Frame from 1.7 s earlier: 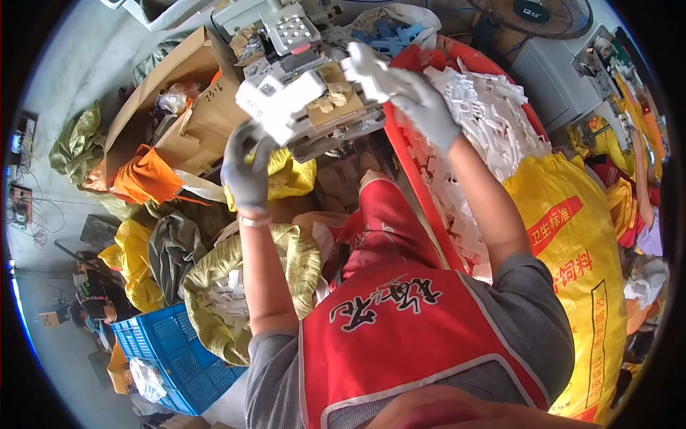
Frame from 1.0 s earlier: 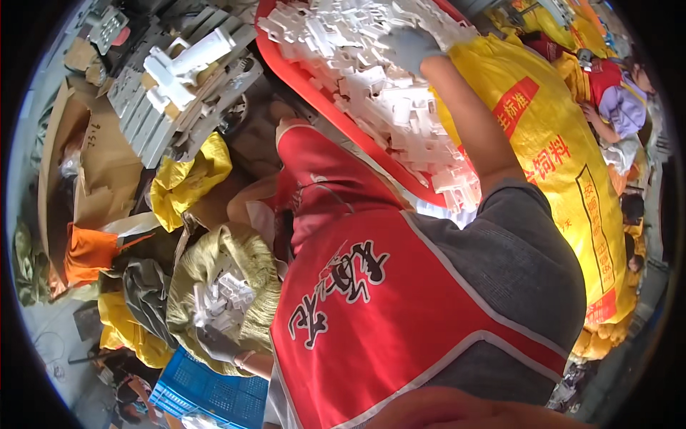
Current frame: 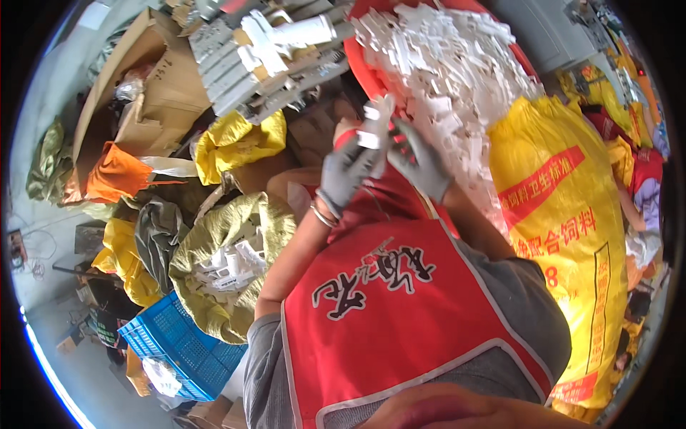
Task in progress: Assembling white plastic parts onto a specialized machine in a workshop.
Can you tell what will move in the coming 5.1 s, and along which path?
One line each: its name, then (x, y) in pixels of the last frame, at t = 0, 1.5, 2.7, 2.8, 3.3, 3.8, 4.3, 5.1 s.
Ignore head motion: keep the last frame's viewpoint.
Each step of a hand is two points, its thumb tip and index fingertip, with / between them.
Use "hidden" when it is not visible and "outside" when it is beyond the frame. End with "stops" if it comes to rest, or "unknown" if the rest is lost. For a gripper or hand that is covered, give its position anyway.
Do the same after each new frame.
white plastic toy gun shell: (279, 41) (185, 205) hidden hidden hidden hidden hidden hidden
white plastic toy gun shell: (375, 123) (276, 36) (278, 41) (278, 41) (278, 41) (284, 42) (198, 156) hidden
white plastic toy gun shell: hidden hidden (423, 126) (421, 130) (432, 104) (440, 100) (289, 25) (282, 43)
left hand: (372, 152)/(375, 141) (189, 230)/(182, 226) (239, 202)/(237, 193) (240, 200)/(238, 192) (218, 113)/(208, 98) (261, 65)/(245, 44) (196, 188)/(180, 178) (218, 220)/(213, 213)
right hand: (392, 150)/(394, 128) (312, 43)/(285, 25) (435, 131)/(430, 117) (431, 144)/(429, 129) (442, 127)/(439, 114) (449, 121)/(441, 105) (333, 33)/(313, 4) (444, 138)/(448, 129)

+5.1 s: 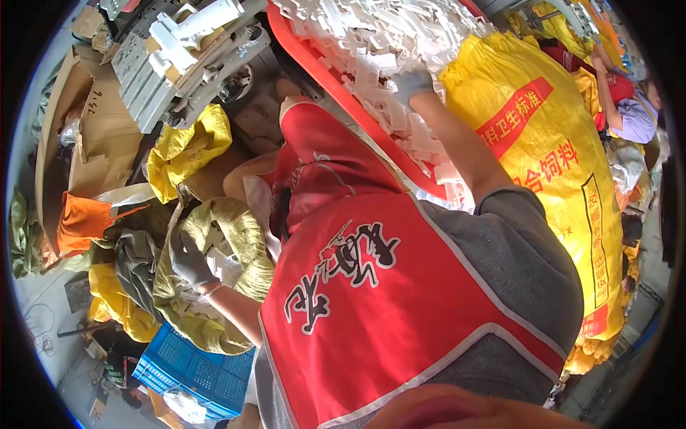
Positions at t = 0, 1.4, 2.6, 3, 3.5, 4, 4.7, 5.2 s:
white plastic toy gun shell: (189, 32) (189, 32) (184, 287) hidden hidden hidden hidden hidden
white plastic toy gun shell: hidden (367, 93) (182, 33) (186, 32) (186, 32) (186, 32) (193, 33) (139, 128)
white plastic toy gun shell: hidden hidden hidden hidden hidden hidden (374, 67) (242, 1)
left hand: (182, 235)/(176, 229) (155, 95)/(140, 82) (176, 304)/(170, 306) (176, 236)/(172, 229) (188, 223)/(186, 215) (165, 181)/(161, 176) (172, 71)/(151, 53) (147, 164)/(129, 157)
right hand: (395, 92)/(397, 82) (378, 113)/(377, 98) (229, 14)/(197, 9) (375, 58)/(367, 49) (390, 63)/(388, 56) (401, 92)/(396, 79) (401, 78)/(395, 63) outside

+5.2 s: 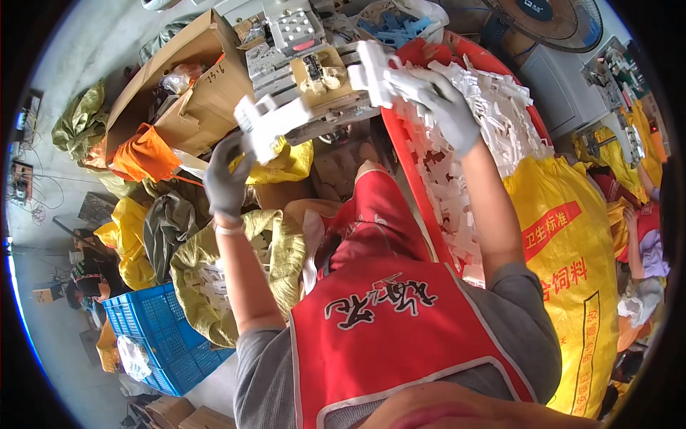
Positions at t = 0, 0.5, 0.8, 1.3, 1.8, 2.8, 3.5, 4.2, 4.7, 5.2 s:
white plastic toy gun shell: (266, 123) (206, 245) hidden hidden hidden hidden hidden hidden hidden hidden
white plastic toy gun shell: (377, 75) (334, 72) (334, 75) (334, 75) (334, 75) (334, 75) (213, 189) hidden hidden hidden
white plastic toy gun shell: hidden hidden hidden hidden hidden (454, 152) (330, 75) stops
left hand: (251, 152)/(239, 138) (200, 268)/(193, 265) (199, 252)/(193, 248) (239, 212)/(236, 205) (246, 215)/(244, 209) (282, 101)/(279, 86) (207, 213)/(201, 207) (200, 247)/(193, 242) (226, 223)/(225, 218) (239, 218)/(239, 211)
right hand: (418, 94)/(412, 78) (375, 64)/(369, 48) (444, 164)/(441, 157) (441, 173)/(440, 170) (439, 200)/(438, 187) (452, 169)/(457, 148) (359, 83)/(339, 65) (424, 173)/(425, 164) (438, 166)/(435, 165) (452, 155)/(463, 151)

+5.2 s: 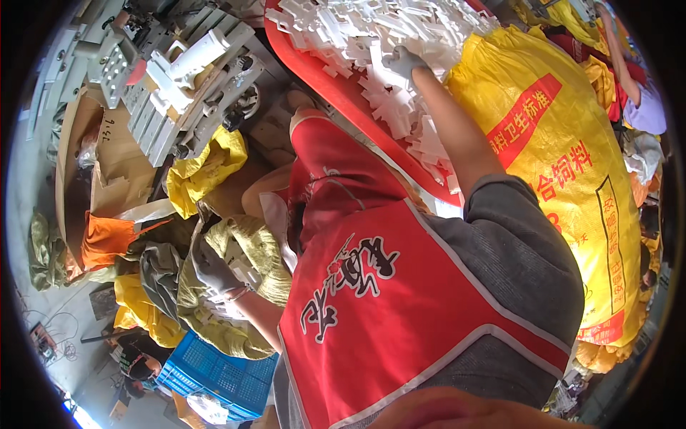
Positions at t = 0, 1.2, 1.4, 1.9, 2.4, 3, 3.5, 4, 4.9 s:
white plastic toy gun shell: (182, 66) (189, 65) (151, 91) (169, 281) hidden hidden hidden hidden hidden
white plastic toy gun shell: (382, 64) (350, 16) (234, 4) (160, 92) (174, 85) (174, 85) (174, 85) (174, 85) (163, 249)
white plastic toy gun shell: hidden hidden hidden hidden hidden hidden hidden (382, 82) (178, 73)
left hand: (201, 244)/(198, 237) (168, 102)/(158, 90) (149, 142)/(135, 135) (187, 299)/(182, 297) (225, 329)/(217, 332) (156, 254)/(153, 250) (175, 241)/(166, 237) (155, 135)/(140, 122) (182, 269)/(176, 267)
right hand: (383, 62)/(394, 52) (402, 40)/(394, 22) outside (215, 33)/(208, 27) outside (412, 69)/(411, 63) (402, 113)/(392, 99) (396, 98)/(387, 75) (215, 53)/(185, 50)

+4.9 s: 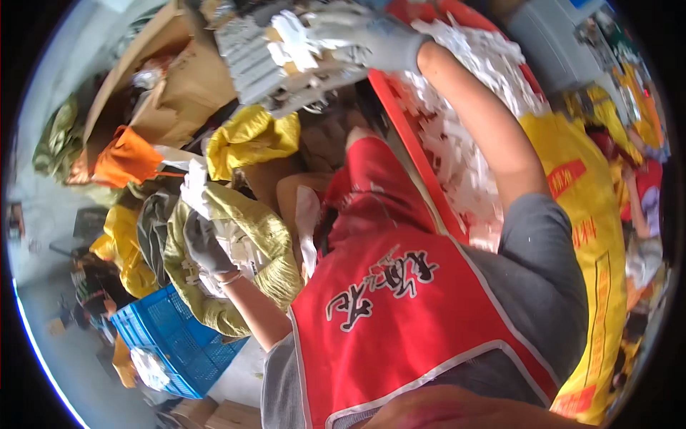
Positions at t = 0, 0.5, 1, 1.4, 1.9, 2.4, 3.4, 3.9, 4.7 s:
white plastic toy gun shell: (302, 39) (309, 39) (309, 39) (309, 39) (308, 38) (218, 118) hidden hidden hidden
white plastic toy gun shell: hidden hidden hidden hidden (453, 83) (322, 29) (302, 37) (302, 37) (310, 43)
left hand: (201, 218)/(194, 214) (189, 249)/(185, 245) (222, 210)/(219, 203) (230, 182)/(228, 174) (270, 60)/(263, 47) (210, 151)/(202, 146) (205, 222)/(200, 214) (228, 188)/(225, 179) (281, 60)/(270, 46)
right hand: (338, 40)/(316, 24) (436, 138)/(436, 136) (437, 120)/(437, 115) (471, 139)/(465, 126) (466, 99)/(465, 81) (365, 30)/(353, 12) (451, 125)/(445, 117) (449, 135)/(448, 120) (471, 115)/(469, 100)

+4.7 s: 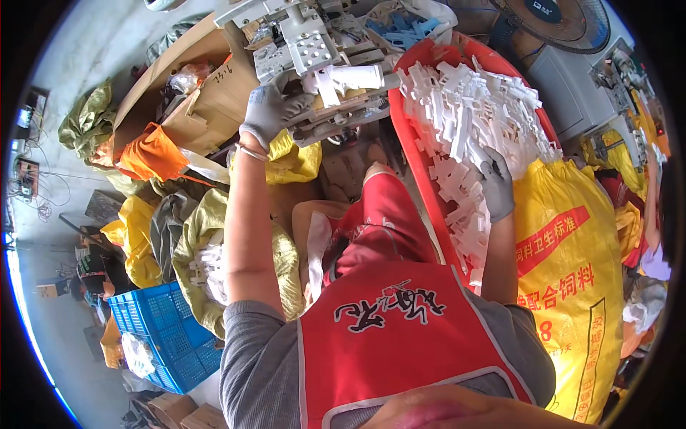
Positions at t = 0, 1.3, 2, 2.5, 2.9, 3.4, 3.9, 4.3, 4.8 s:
white plastic toy gun shell: (466, 139) (339, 79) (339, 79) (339, 79) (339, 79) (318, 84) (207, 230) hidden hidden
white plastic toy gun shell: hidden hidden hidden hidden (460, 174) (427, 84) (342, 72) (334, 72) (326, 73)
left hand: (312, 95)/(303, 80) (234, 222)/(232, 215) (251, 215)/(249, 208) (263, 159)/(262, 148) (300, 100)/(290, 82) (294, 107)/(281, 89) (210, 252)/(201, 248) (202, 278)/(198, 273) (239, 222)/(238, 215)
right hand: (483, 162)/(483, 148) (450, 164)/(452, 154) (458, 182)/(459, 182) (476, 214)/(472, 199) (477, 187)/(477, 169) (463, 101)/(458, 88) (373, 74)/(362, 60) (479, 129)/(473, 117) (443, 186)/(448, 173)

